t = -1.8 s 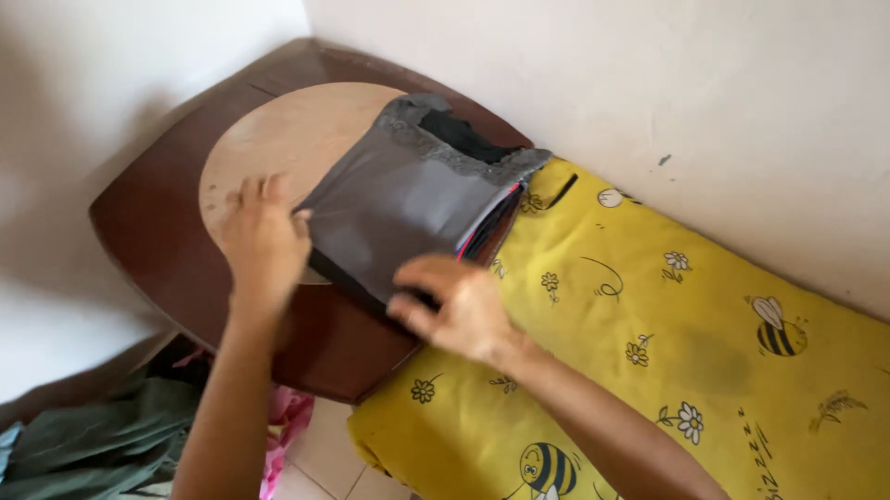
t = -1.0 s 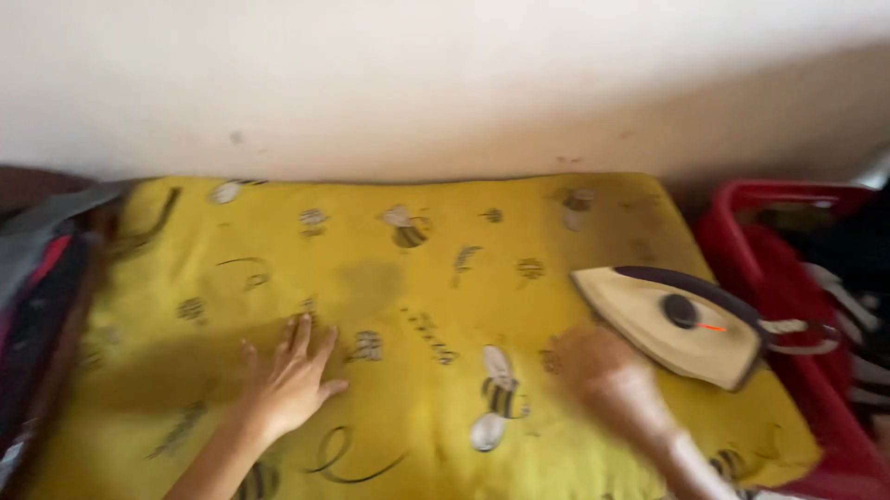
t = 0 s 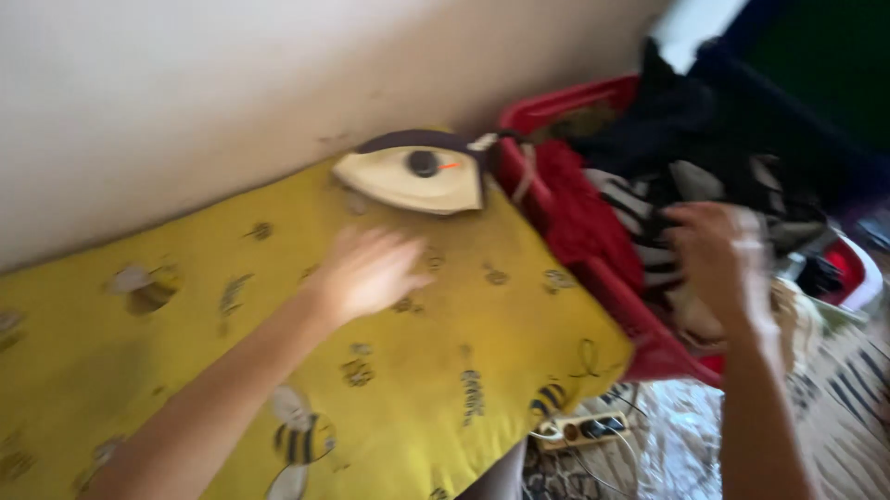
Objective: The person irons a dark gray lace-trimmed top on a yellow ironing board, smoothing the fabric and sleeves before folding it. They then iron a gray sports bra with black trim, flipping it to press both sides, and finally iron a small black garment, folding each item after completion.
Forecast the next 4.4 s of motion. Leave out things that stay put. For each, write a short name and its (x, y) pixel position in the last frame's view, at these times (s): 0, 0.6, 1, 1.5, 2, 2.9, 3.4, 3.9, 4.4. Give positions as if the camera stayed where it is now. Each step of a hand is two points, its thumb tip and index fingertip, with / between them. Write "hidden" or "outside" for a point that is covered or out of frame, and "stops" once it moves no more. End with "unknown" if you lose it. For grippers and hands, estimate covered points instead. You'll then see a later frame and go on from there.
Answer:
gray sports bra with black VAYA band: (723, 201) (737, 229) (784, 219) (464, 318) (350, 348) (163, 282) (241, 380) (241, 375) (247, 388)
left hand: (429, 282)/(412, 256) (707, 211)/(693, 161) (688, 171)/(693, 148) (395, 310)/(350, 249) (229, 452)/(238, 437) outside (165, 498)/(149, 469) (100, 396)/(77, 393) outside
right hand: (679, 228)/(669, 215) (804, 222)/(809, 241) unknown

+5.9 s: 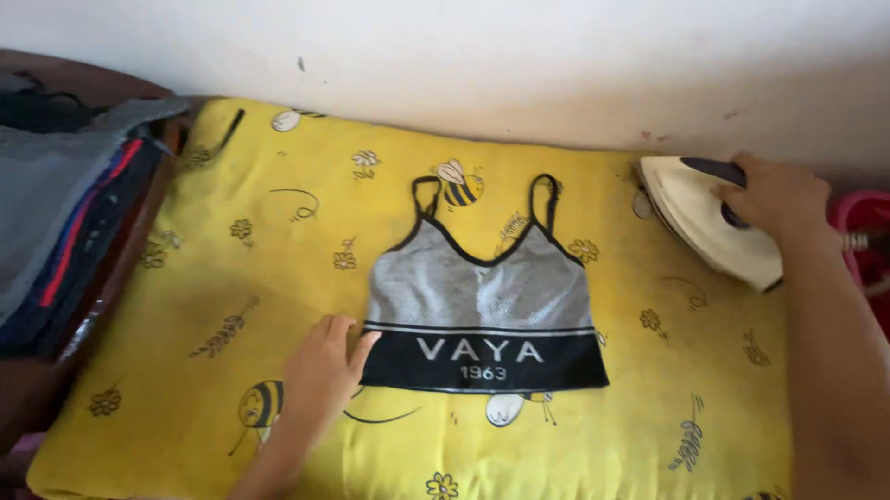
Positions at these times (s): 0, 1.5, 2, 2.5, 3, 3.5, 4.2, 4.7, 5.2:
cream and purple iron: (723, 219) (473, 326) (437, 326) (610, 335) (573, 348) (499, 320) (616, 407) (778, 355) (778, 355)
gray sports bra with black VAYA band: (481, 303) (481, 303) (481, 303) (481, 303) (481, 303) (481, 303) (481, 303) (468, 311) (549, 242)
left hand: (376, 337)/(353, 338) (385, 355)/(336, 287) (345, 358)/(311, 306) (483, 444)/(489, 377) (474, 459)/(479, 385) (469, 462)/(473, 391) (469, 409)/(472, 382) (604, 368)/(617, 371) (462, 186)/(443, 190)
right hand: (712, 187)/(736, 173) (419, 315)/(468, 285) (389, 324)/(428, 291) (565, 281)/(619, 299) (523, 326)/(574, 321) (446, 295)/(498, 285) (587, 399)/(632, 392) (706, 323)/(758, 288) (717, 291)/(712, 262)

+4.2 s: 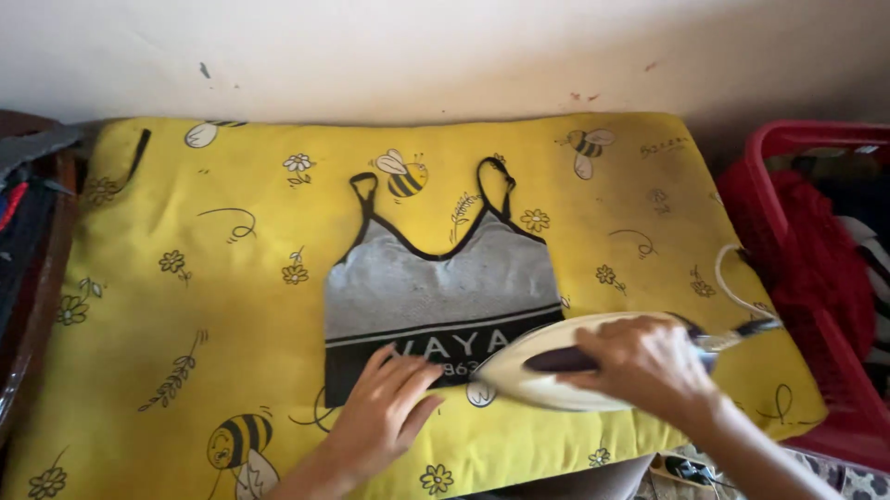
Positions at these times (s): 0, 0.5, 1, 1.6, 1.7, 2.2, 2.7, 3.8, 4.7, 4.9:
cream and purple iron: (587, 364) (721, 286) (721, 286) (721, 286) (721, 286) (721, 286) (545, 254) (557, 267) (459, 267) (526, 342)
gray sports bra with black VAYA band: (439, 306) (434, 299) (499, 220) (227, 263) (273, 273) (418, 284) (420, 289) (420, 289) (413, 304) (410, 284)
left hand: (446, 398)/(445, 371) (570, 330)/(583, 330) (388, 180)/(367, 188) (234, 468)/(231, 455) (354, 429)/(351, 424) (519, 383)/(500, 366) (410, 194)/(410, 184) (390, 204)/(378, 198) (343, 333)/(333, 323) (342, 335)/(331, 328)
right hand: (558, 363)/(598, 348) (654, 269)/(695, 228) (659, 239)/(650, 212) (319, 82)/(305, 79) (360, 138)/(344, 126) (598, 211)/(605, 188) (496, 233)/(516, 213) (496, 228)/(519, 209) (393, 258)/(419, 229) (453, 328)/(473, 299)

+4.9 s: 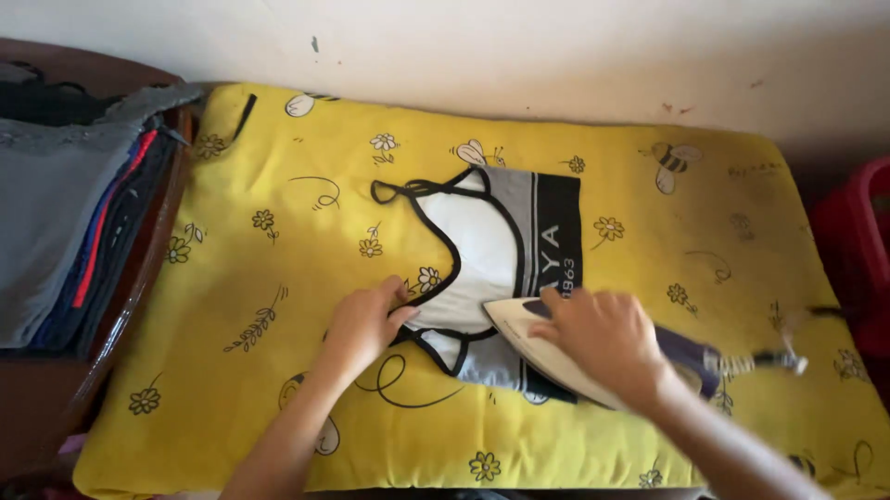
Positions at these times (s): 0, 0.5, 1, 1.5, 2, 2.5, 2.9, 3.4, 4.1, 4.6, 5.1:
cream and purple iron: (601, 350) (518, 321) (552, 383) (777, 334) (777, 334) (777, 334) (777, 334) (772, 325) (551, 313) (583, 281) (728, 311)
gray sports bra with black VAYA band: (487, 275) (495, 277) (495, 277) (495, 277) (515, 332) (504, 303) (497, 312) stops
left hand: (414, 314)/(403, 305) (360, 311)/(350, 288) (434, 337)/(446, 323) (448, 383)/(460, 374) (492, 334)/(494, 333) (473, 281)/(469, 240) (414, 312)/(417, 253) (423, 319)/(431, 306) (444, 389)/(456, 374) (448, 382)/(453, 383) (550, 272)/(548, 247)
right hand: (528, 324)/(547, 299) (452, 321)/(473, 294) (479, 416)/(497, 391) (607, 370)/(619, 332) (618, 319)/(612, 318) (566, 244)/(570, 245) (518, 313)/(532, 269) (708, 287)/(741, 267) (500, 311)/(531, 290) (526, 261)/(571, 243) (658, 278)/(680, 263)

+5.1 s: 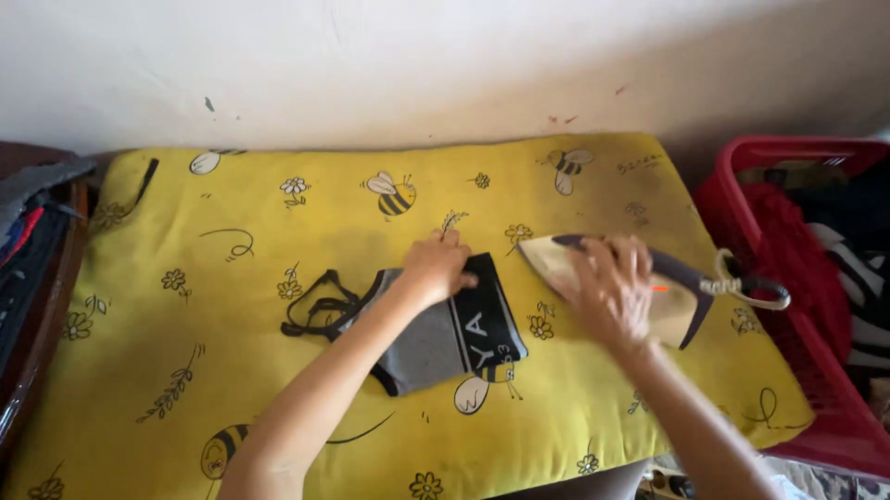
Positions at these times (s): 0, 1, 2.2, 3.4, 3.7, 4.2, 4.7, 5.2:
cream and purple iron: (619, 287) (615, 290) (615, 290) (590, 303) (475, 278) (436, 297) (498, 283) (562, 337)
gray sports bra with black VAYA band: (434, 328) (435, 287) (432, 292) stops
left hand: (471, 280)/(467, 258) (388, 353)/(414, 348) (485, 341)/(490, 343) (395, 270)/(386, 248) (381, 267)/(369, 236) (351, 249)/(324, 226) (405, 386)/(408, 380) (376, 388)/(401, 368)
right hand: (562, 269)/(576, 252) (534, 359)/(505, 334) (495, 366)/(504, 345) (551, 276)/(583, 257) (435, 260)/(457, 237) (391, 296)/(417, 263) (446, 259)/(493, 255) (524, 322)/(552, 306)

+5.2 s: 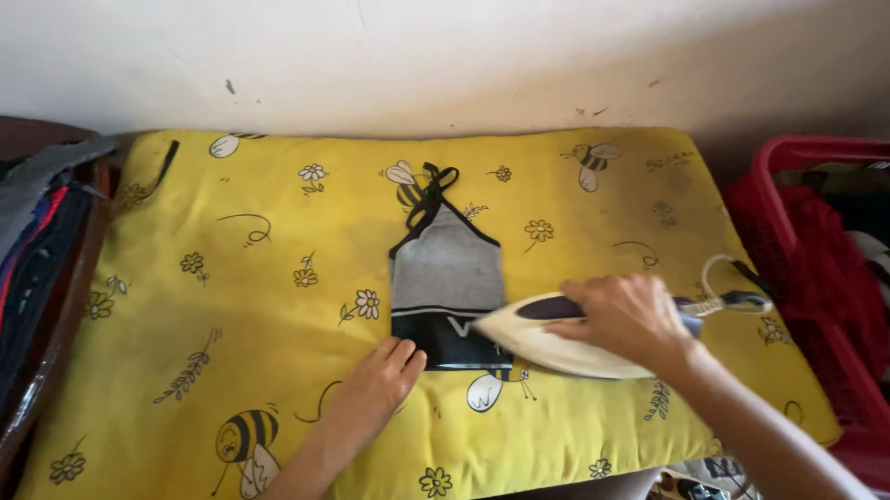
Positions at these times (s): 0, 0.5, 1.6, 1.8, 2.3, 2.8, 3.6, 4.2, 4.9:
cream and purple iron: (584, 333) (631, 207) stops
gray sports bra with black VAYA band: (446, 285) (446, 285) outside outside outside outside hidden hidden hidden
small black garment: hidden hidden hidden hidden hidden hidden outside outside (663, 219)
left hand: (393, 374)/(419, 355) (206, 387)/(179, 408) outside outside outside (77, 253)/(62, 238) outside outside (505, 132)/(516, 149)
right hand: (546, 316)/(575, 301) (488, 248)/(494, 257) outside outside outside (572, 318)/(565, 288) outside outside (707, 337)/(722, 297)

